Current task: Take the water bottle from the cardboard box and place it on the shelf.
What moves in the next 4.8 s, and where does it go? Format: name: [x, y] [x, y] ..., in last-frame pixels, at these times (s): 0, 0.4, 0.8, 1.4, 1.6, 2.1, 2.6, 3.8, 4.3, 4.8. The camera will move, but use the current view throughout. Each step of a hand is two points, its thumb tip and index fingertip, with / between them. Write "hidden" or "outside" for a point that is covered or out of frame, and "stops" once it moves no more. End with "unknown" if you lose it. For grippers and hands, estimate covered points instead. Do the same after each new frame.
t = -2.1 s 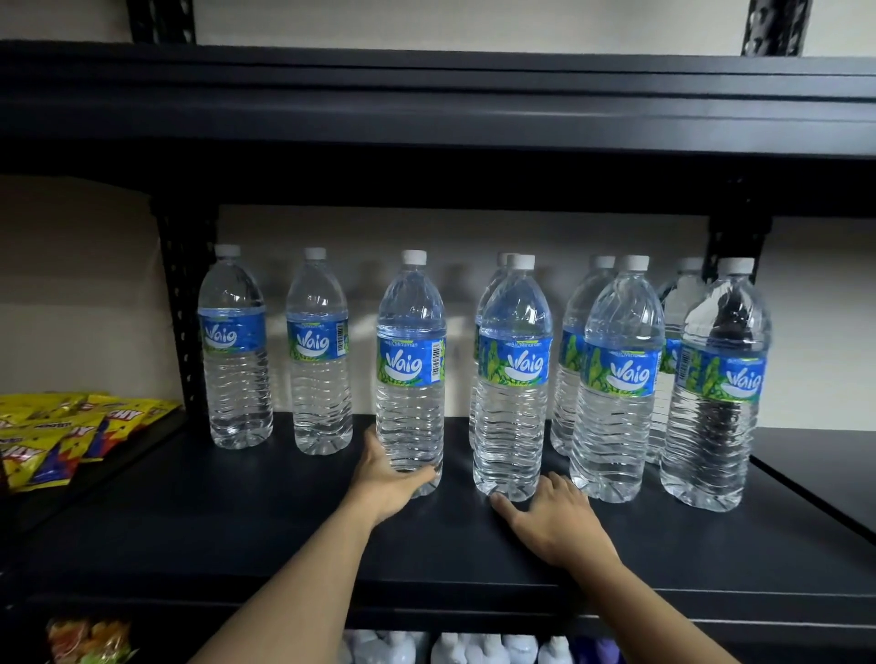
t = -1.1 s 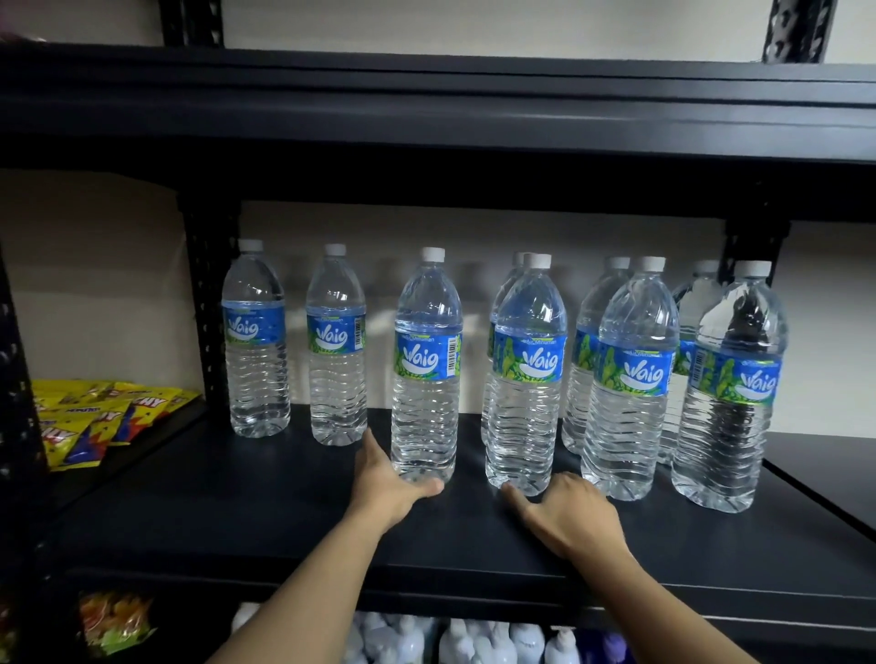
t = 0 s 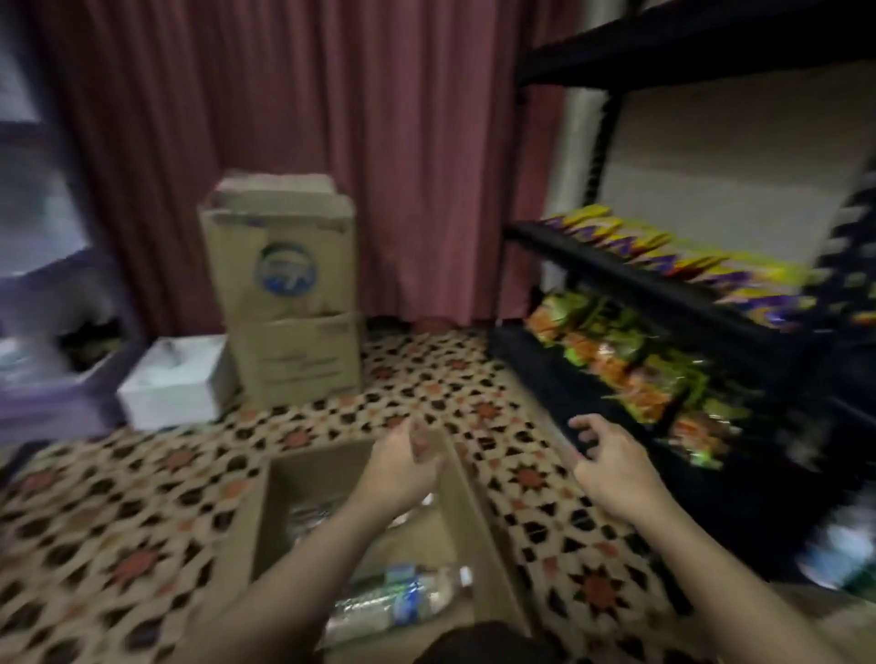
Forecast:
clear Vaig water bottle with blue label: [349, 520] [349, 520] [361, 507] [362, 522] [357, 554] [365, 621] [376, 623] [568, 389] outside outside
clear Vaig water bottle with blue label: [393, 604] [393, 604] [385, 593] [380, 605] [381, 622] [432, 621] [433, 627] [665, 396] outside outside
left hand: [446, 458]/[434, 441] [341, 551]/[327, 525] [362, 524]/[356, 487] [365, 548]/[349, 506] [377, 569]/[341, 550] [397, 625]/[337, 627] [404, 619]/[368, 625] [617, 415]/[557, 380] outside outside
right hand: [559, 451]/[567, 425] [424, 523]/[450, 510] [392, 563]/[401, 596] [389, 570]/[431, 606] [387, 575]/[439, 596] [396, 625]/[437, 599] [399, 635]/[426, 618] [612, 415]/[663, 384] outside outside

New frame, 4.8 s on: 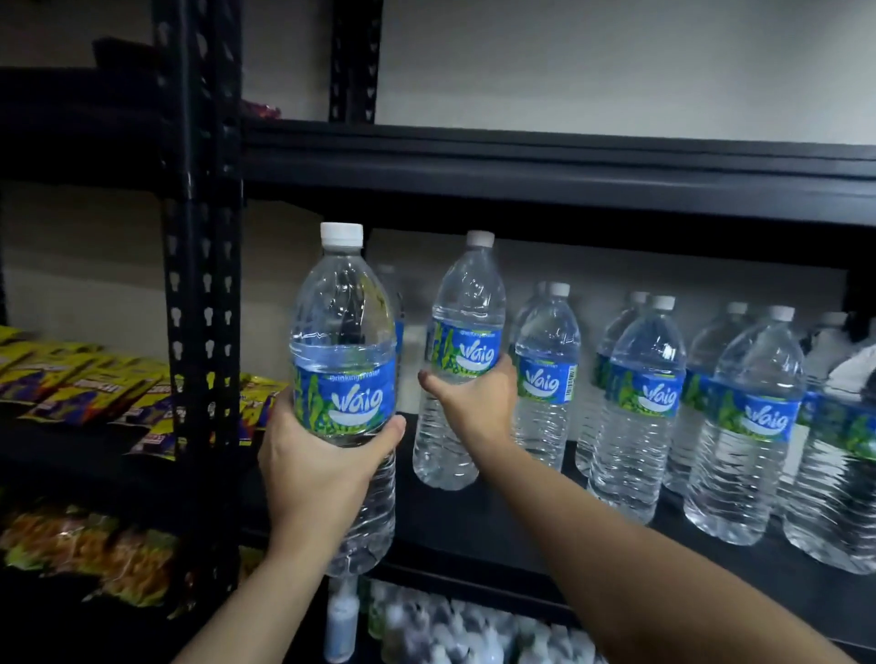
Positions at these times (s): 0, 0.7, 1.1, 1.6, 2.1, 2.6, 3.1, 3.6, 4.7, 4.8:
clear Vaig water bottle with blue label: [345, 404] [316, 418] [318, 425] [344, 413] [369, 367] [368, 373] [366, 369] [369, 364] stops
clear Vaig water bottle with blue label: [461, 363] [445, 378] stops
left hand: [403, 422]/[328, 394] [374, 441]/[304, 411] [374, 449]/[307, 413] [396, 439]/[335, 403] [407, 384]/[358, 361] [397, 398]/[351, 365] [383, 428]/[337, 395] [374, 427]/[333, 408] [381, 448]/[329, 424] [381, 448]/[329, 422]
right hand: [416, 374]/[474, 357] [407, 386]/[469, 374] [403, 394]/[471, 374] [411, 486]/[446, 470] [419, 492]/[461, 463] [419, 493]/[459, 463] [419, 492]/[458, 463] stops

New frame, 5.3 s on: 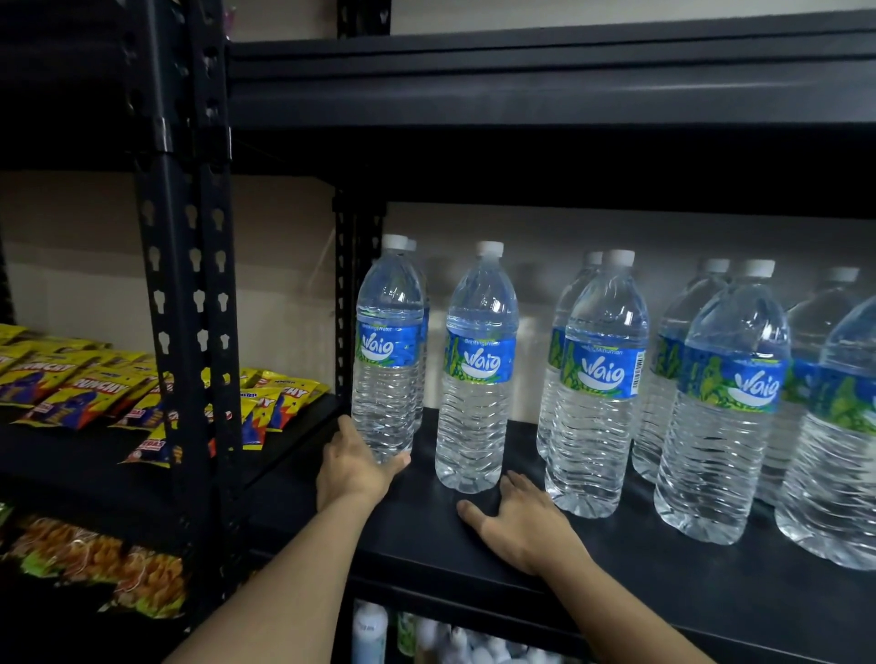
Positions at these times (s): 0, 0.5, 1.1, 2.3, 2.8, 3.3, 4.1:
left hand: [408, 453]/[358, 431] [412, 457]/[355, 429] [401, 490]/[366, 466] unknown
right hand: [461, 499]/[502, 467] [461, 498]/[502, 465] [473, 483]/[507, 506] unknown

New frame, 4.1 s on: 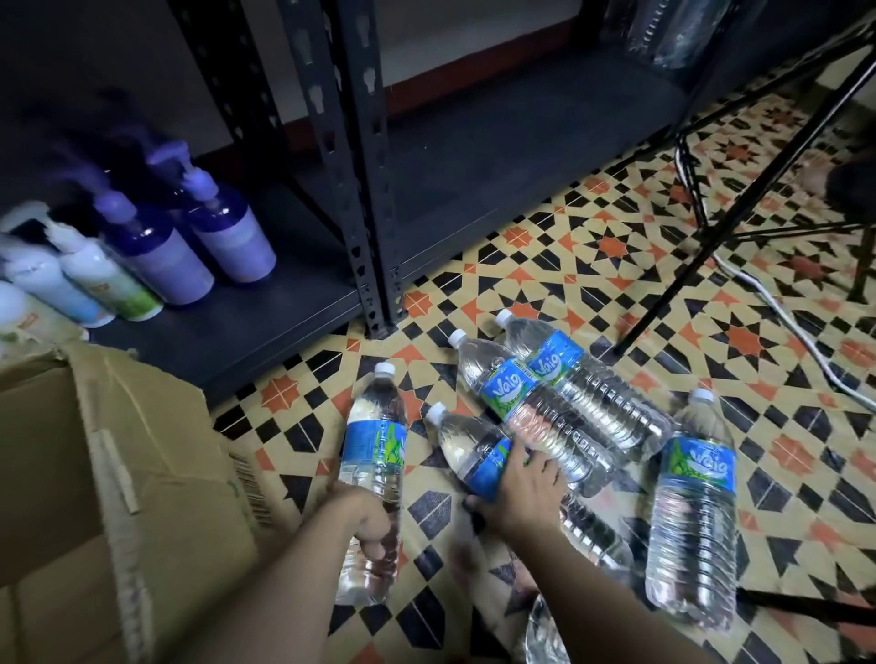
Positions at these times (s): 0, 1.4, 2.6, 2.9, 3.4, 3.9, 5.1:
clear Vaig water bottle with blue label: [371, 479] [361, 504] [256, 328] hidden hidden hidden hidden
clear Vaig water bottle with blue label: [523, 493] [475, 505] [436, 338] hidden hidden hidden hidden
left hand: [384, 519]/[361, 503] [411, 463]/[322, 487] [317, 304]/[186, 283] unknown
right hand: [466, 497]/[523, 430] [437, 534]/[495, 460] [365, 380]/[435, 314] unknown

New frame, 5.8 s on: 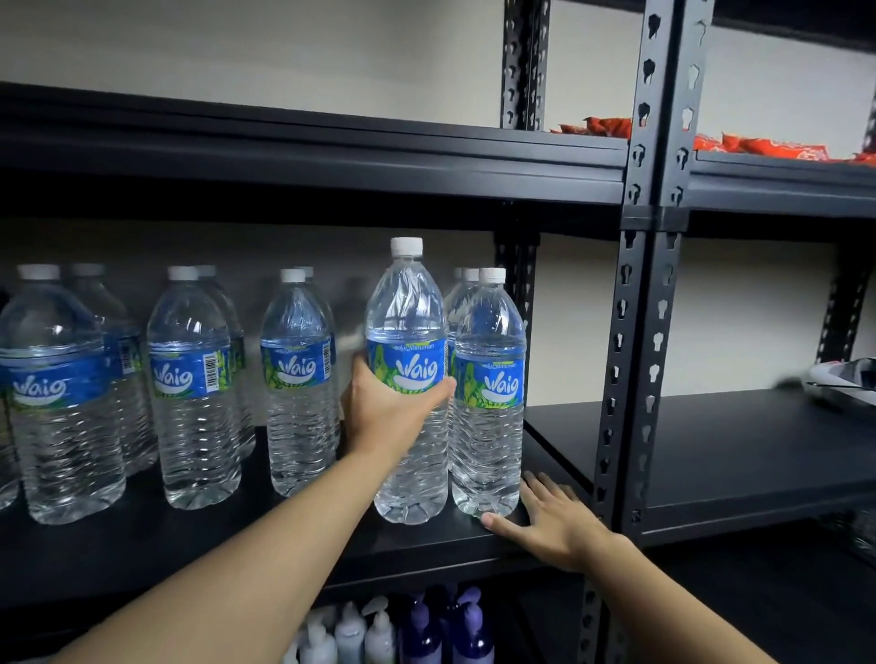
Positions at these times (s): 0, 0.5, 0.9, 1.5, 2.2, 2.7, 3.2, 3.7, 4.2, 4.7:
left hand: [451, 384]/[392, 356] [459, 406]/[397, 374] [439, 441]/[383, 411] [440, 482]/[384, 441] [437, 483]/[385, 436] [437, 484]/[384, 438] [452, 561]/[399, 523] outside outside outside
right hand: [487, 516]/[512, 468] [486, 518]/[513, 470] [486, 519]/[514, 471] [486, 519]/[513, 470] [485, 519]/[508, 469] [488, 516]/[510, 471] [608, 639]/[609, 566] outside outside outside

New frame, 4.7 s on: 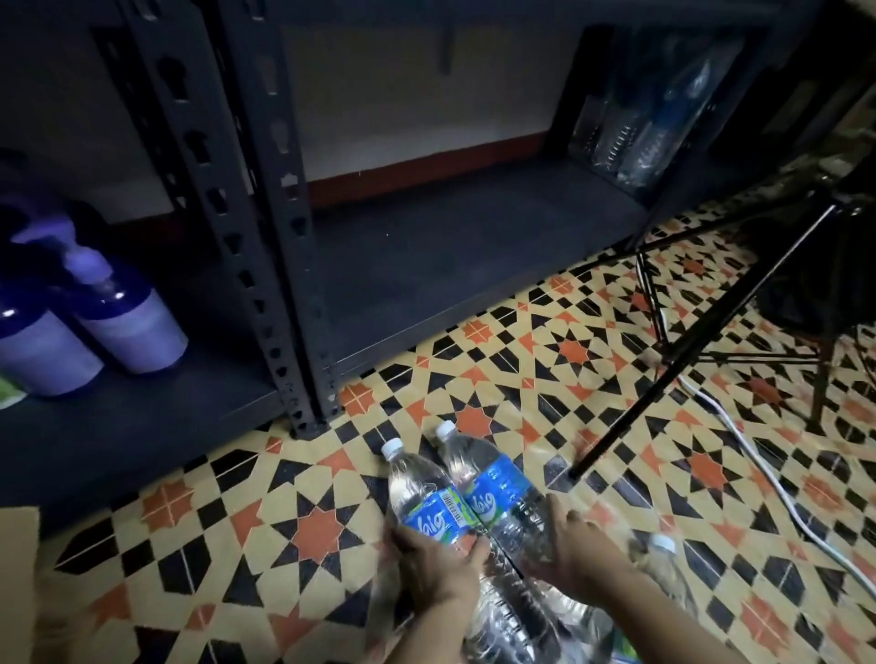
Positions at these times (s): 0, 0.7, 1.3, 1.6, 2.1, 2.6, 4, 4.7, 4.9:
clear Vaig water bottle with blue label: [460, 555] [403, 559] [388, 575] [384, 552] hidden hidden hidden hidden hidden
clear Vaig water bottle with blue label: [523, 527] [500, 562] [510, 576] [509, 531] [524, 328] hidden hidden hidden hidden
left hand: [494, 528]/[395, 527] [451, 558]/[351, 534] [427, 562]/[390, 568] [423, 553]/[392, 552] unknown
right hand: [504, 541]/[548, 494] [448, 558]/[515, 563] [464, 582]/[520, 571] [466, 551]/[528, 522] unknown

